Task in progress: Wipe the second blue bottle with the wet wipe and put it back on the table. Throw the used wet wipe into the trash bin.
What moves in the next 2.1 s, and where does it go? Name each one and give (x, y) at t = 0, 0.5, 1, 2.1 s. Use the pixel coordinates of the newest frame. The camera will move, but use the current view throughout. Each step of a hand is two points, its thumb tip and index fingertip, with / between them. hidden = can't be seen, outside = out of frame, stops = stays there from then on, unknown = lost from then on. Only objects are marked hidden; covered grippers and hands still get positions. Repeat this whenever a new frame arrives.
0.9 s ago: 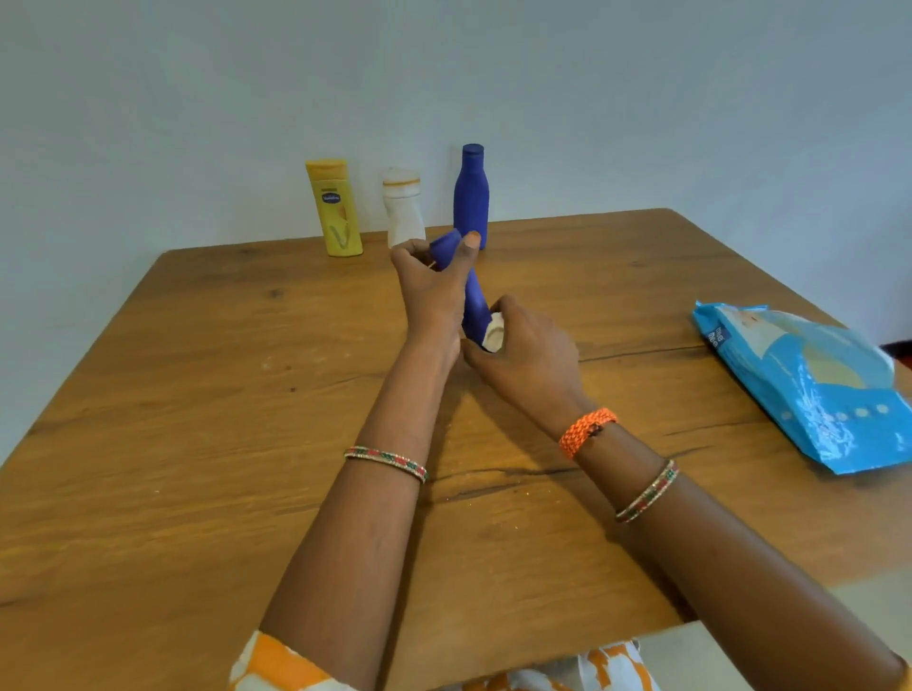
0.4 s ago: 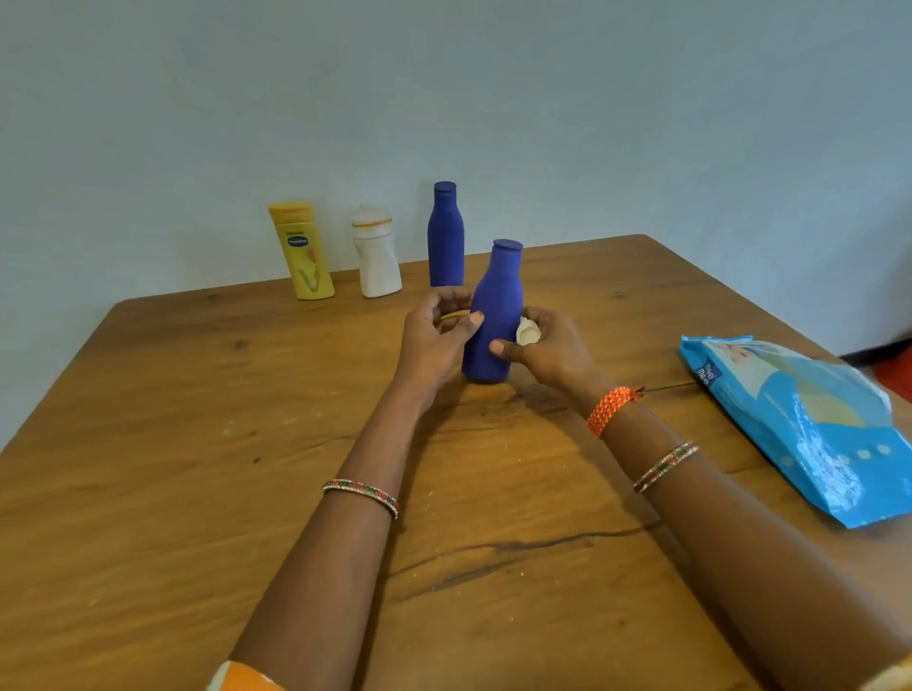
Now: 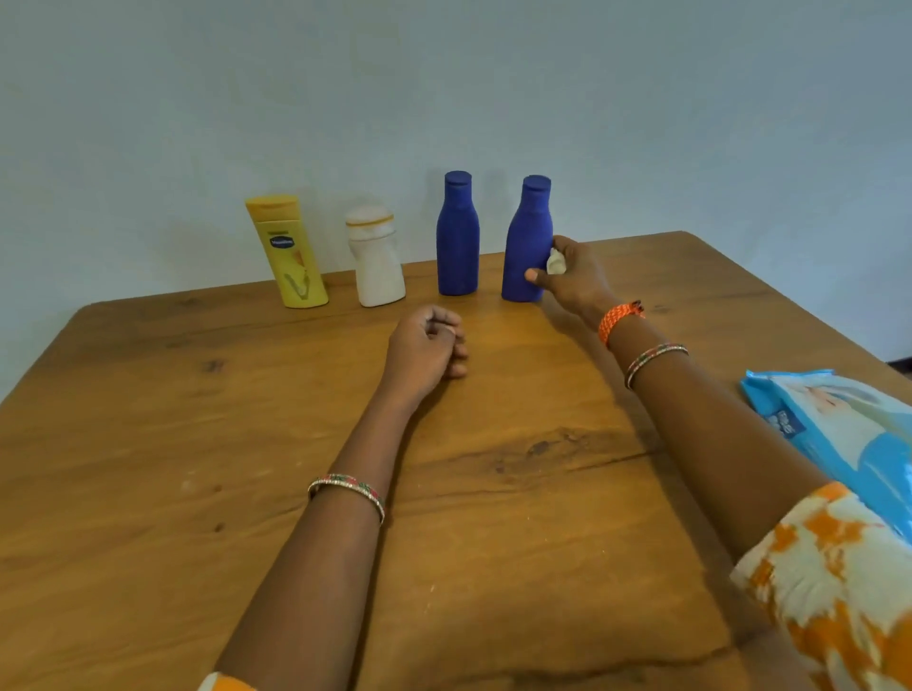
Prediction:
white wet wipe: (556, 262) (566, 236) (527, 340) outside
left hand: (448, 325)/(460, 320) (457, 321)/(467, 317) (476, 325)/(481, 334) outside
right hand: (526, 274)/(536, 255) (530, 235)/(562, 204) (527, 317)/(527, 311) outside

